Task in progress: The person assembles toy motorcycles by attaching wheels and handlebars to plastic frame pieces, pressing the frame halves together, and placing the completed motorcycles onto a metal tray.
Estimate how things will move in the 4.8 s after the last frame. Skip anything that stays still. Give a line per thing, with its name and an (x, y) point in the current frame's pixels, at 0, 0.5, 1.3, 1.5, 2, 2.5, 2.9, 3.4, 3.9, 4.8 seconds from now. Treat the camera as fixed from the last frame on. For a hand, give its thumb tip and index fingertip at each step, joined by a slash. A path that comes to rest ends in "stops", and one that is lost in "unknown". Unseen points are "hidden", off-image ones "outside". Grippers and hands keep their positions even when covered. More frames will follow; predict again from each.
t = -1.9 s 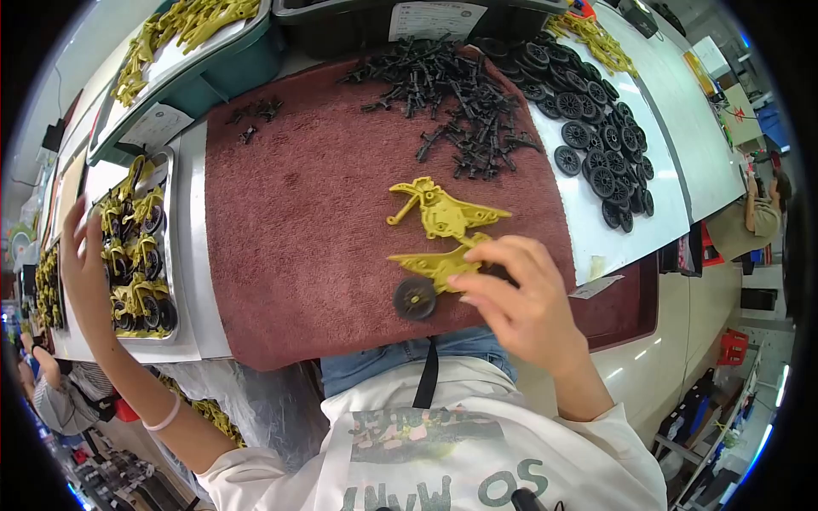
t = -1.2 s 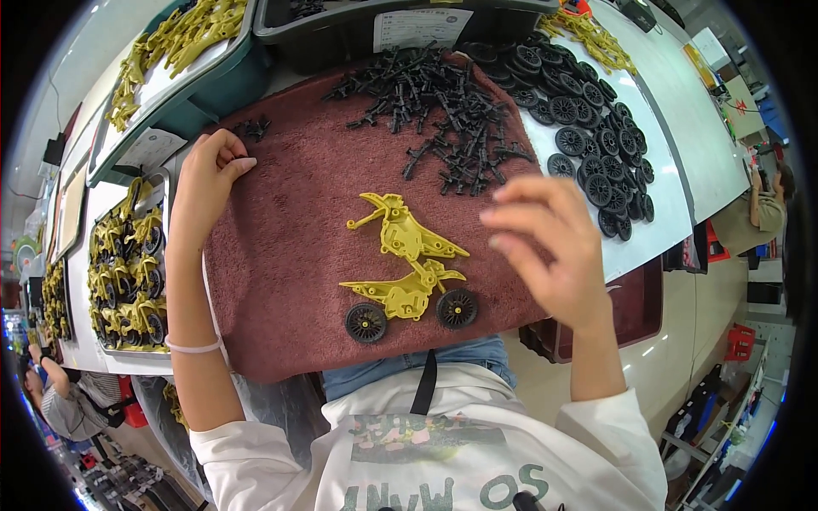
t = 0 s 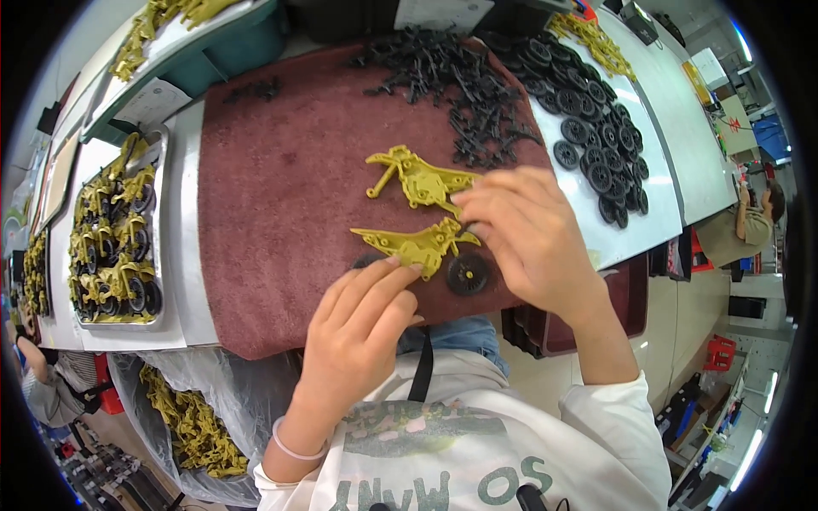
yellow motorcycle frame with wheels: (419, 248) (378, 277) (378, 277) (378, 277) (378, 277) (378, 277) (378, 277) (378, 277) (378, 277) (382, 270)
yellow motorcycle frame half: (424, 181) (424, 181) (424, 181) (424, 181) (424, 181) (424, 181) (420, 172) (387, 230) (406, 310) (383, 274)
black toy handlebar: (465, 229) (451, 234) (427, 242) (420, 249) (397, 236) (397, 236) (409, 232) (409, 232) (409, 232) (399, 236)
left hand: (410, 317)/(405, 303) (381, 338)/(363, 346) (393, 314)/(380, 336) (388, 316)/(382, 329) (381, 326)/(385, 333) (385, 333)/(390, 337) (409, 310)/(379, 330) (349, 332)/(297, 295) (383, 357)/(374, 288) (358, 302)/(359, 253)
right hand: (481, 232)/(474, 216) (405, 291)/(395, 273) (439, 256)/(426, 227) (432, 258)/(418, 237) (414, 235)/(416, 226) (415, 235)/(426, 225) (402, 206)/(399, 173) (374, 238)/(365, 213) (440, 305)/(429, 299) (414, 287)/(414, 254)

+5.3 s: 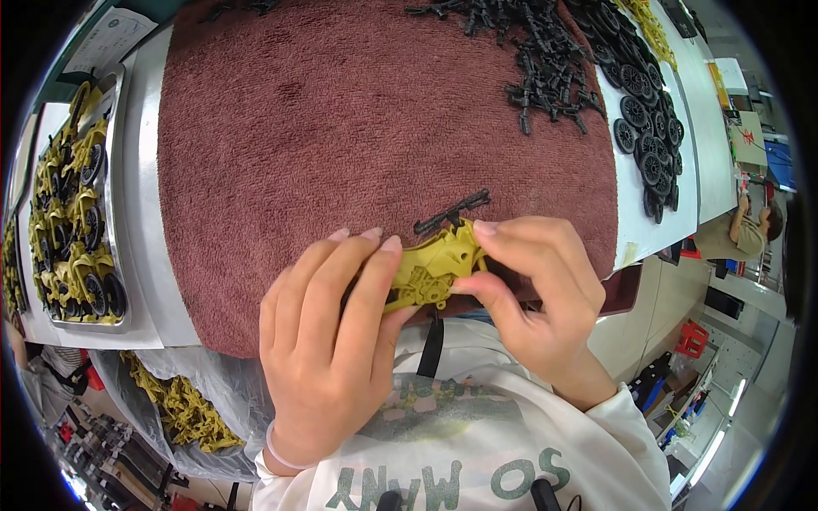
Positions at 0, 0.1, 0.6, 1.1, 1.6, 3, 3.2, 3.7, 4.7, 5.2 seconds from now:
yellow motorcycle frame with wheels: (424, 266) (428, 267) (420, 265) (420, 302) (401, 351) (450, 350) (434, 332) (415, 348) (419, 350) (40, 226)
yellow motorcycle frame half: (427, 273) (429, 274) (420, 272) (421, 310) (404, 365) (451, 357) (440, 341) (412, 348) (416, 348) (38, 228)
black toy handlebar: (451, 212) (452, 215) (453, 215) (462, 261) (475, 330) hidden hidden hidden hidden hidden
small black kickstand piece: hidden hidden hidden hidden hidden (402, 390) (379, 387) (347, 387) (361, 387) hidden
left hand: (401, 303)/(385, 248) (403, 308)/(388, 254) (391, 311)/(376, 247) (394, 323)/(375, 273) (383, 404)/(351, 333) (403, 371)/(397, 359) (414, 394)/(380, 352) (396, 379)/(359, 348) (362, 378)/(336, 369) (32, 232)/(24, 245)
right hand: (462, 276)/(484, 229) (463, 281)/(483, 231) (457, 279)/(469, 237) (463, 317)/(526, 219) (440, 375)/(448, 302) (426, 379)/(410, 347) (419, 379)/(419, 303) (404, 400)/(398, 330) (406, 430)/(412, 343) (415, 329)/(415, 272)

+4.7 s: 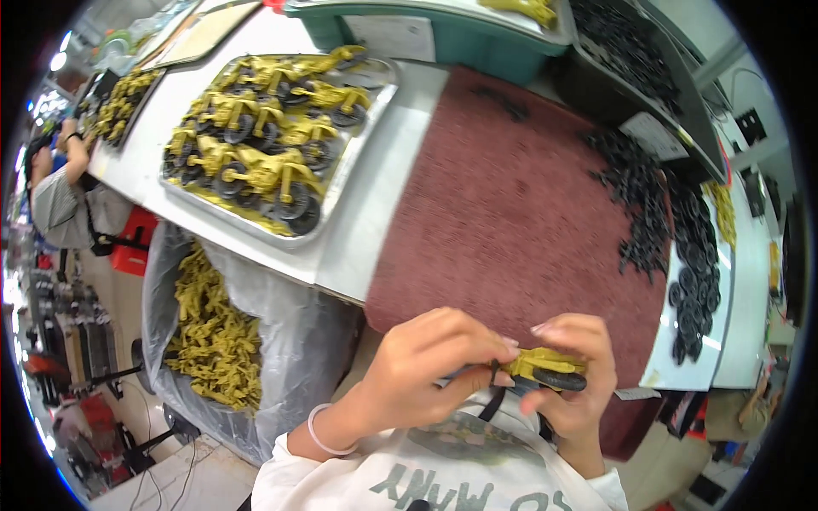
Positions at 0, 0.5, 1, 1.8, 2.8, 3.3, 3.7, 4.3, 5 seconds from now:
yellow motorcycle frame with wheels: (530, 365) (269, 103) (313, 104) (303, 112) stops
yellow motorcycle frame half: (530, 363) (269, 103) (313, 104) (303, 112) stops
yellow motorcycle frame half: hidden hidden hidden outside (585, 357) (559, 352) (432, 295) (467, 263) (480, 287)
yellow motorcycle frame half: hidden hidden hidden outside (594, 349) (571, 352) (678, 313) (570, 297) (483, 230)
left hand: (489, 371)/(499, 347) (258, 99)/(217, 98) (294, 92)/(269, 89) outside (585, 412)/(594, 306) (566, 381)/(568, 347) (370, 265)/(448, 271) (439, 269)/(441, 235) (466, 322)/(477, 288)
right hand: (508, 412)/(542, 349) (532, 352)/(545, 319) (547, 348)/(554, 333) (605, 331)/(615, 315) (562, 381)/(577, 354) (537, 383)/(556, 372) (678, 341)/(681, 326) (583, 312)/(605, 278) (503, 237)/(516, 230)

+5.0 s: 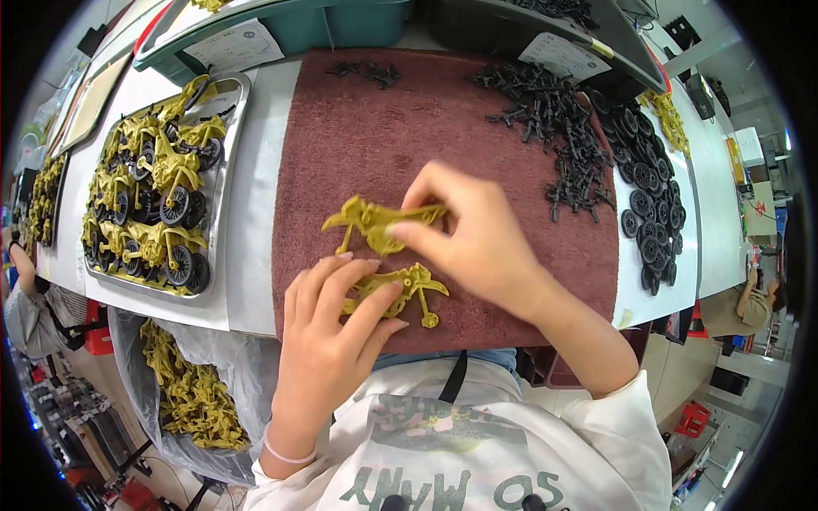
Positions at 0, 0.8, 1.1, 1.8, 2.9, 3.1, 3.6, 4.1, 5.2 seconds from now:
yellow motorcycle frame half: hidden outside outside (560, 331) (526, 278) (522, 280) (499, 287) (503, 297) (503, 297)
yellow motorcycle frame half: hidden outside outside (548, 334) (320, 337) (319, 318) (408, 323) (517, 284) (496, 245)
left hand: (391, 325)/(388, 291) outside outside (563, 412)/(576, 235) (329, 401)/(290, 365) (339, 360)/(287, 348) (421, 358)/(382, 329) (460, 312)/(479, 288) outside
right hand: (402, 228)/(416, 214) (428, 256)/(412, 194) (421, 274)/(401, 235) (520, 335)/(537, 334) (545, 256)/(551, 244) (555, 256)/(569, 243) (498, 308)/(514, 278) (551, 274)/(562, 265) (530, 235)/(532, 222)

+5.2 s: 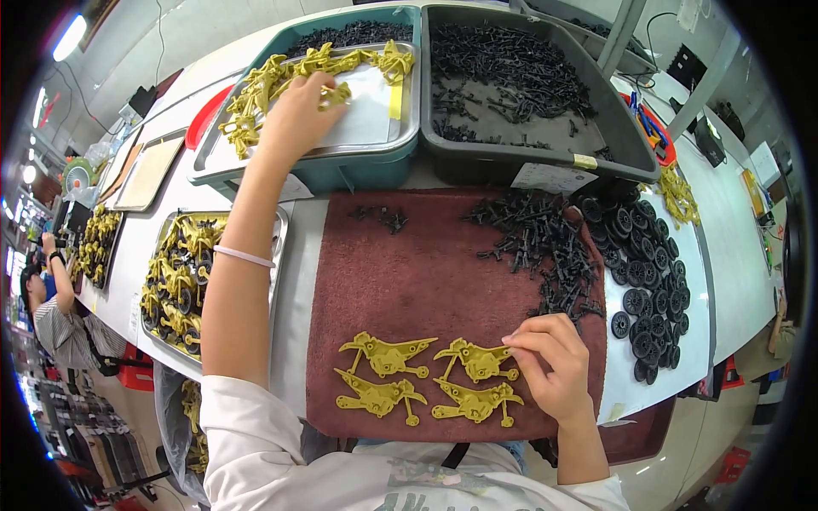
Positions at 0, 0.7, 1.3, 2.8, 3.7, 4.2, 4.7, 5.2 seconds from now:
yellow motorcycle frame half: (330, 97) (492, 387) (460, 448) (412, 425) (559, 381) (550, 391) stops
yellow motorcycle frame half: (335, 96) (500, 391) (466, 440) (581, 374) (597, 346) (556, 344) stops
yellow motorcycle frame half: hidden hidden hidden hidden hidden hidden (310, 91) (490, 386)
yellow motorcycle frame half: hidden hidden hidden hidden hidden hidden (306, 90) (476, 384)
left hand: (347, 102)/(328, 80) (466, 415)/(485, 341) (470, 490)/(448, 392) (389, 438)/(362, 434) (540, 417)/(558, 391) (358, 218)/(359, 208) (333, 99)/(310, 79) (502, 412)/(484, 322)
right hand: (513, 349)/(511, 340) (467, 447)/(473, 423) (471, 449)/(474, 424) (605, 374)/(611, 365) (619, 352)/(626, 344) (583, 361)/(576, 351) (596, 367)/(596, 357) (469, 446)/(499, 402)

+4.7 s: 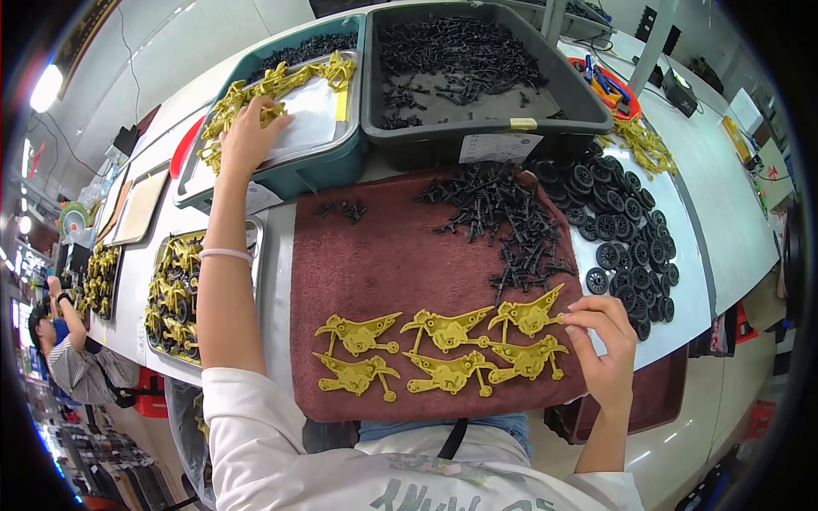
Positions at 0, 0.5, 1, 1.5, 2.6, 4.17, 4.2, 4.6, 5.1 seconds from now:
yellow motorcycle frame half: (270, 114) (431, 355) (409, 455) (459, 387) (287, 393) (300, 376) stops
yellow motorcycle frame half: (265, 114) (426, 347) (427, 442) (273, 393) (215, 352) (298, 328) (299, 326) (303, 328) (309, 331)
left hand: (288, 117)/(267, 103) (450, 375)/(425, 290) (421, 471)/(427, 402) (250, 419)/(237, 386) (208, 379)/(196, 376) (276, 340)/(296, 312) (276, 339)/(295, 313) (382, 257)/(412, 236) (585, 203)/(596, 183)
right hand: (573, 329)/(570, 319) (432, 416)/(444, 365) (435, 457)/(421, 455) (488, 366)/(514, 357) (322, 401)/(314, 390) (536, 351)/(528, 339) (548, 343)/(542, 330) (613, 291)/(617, 262) (622, 295)/(628, 272)

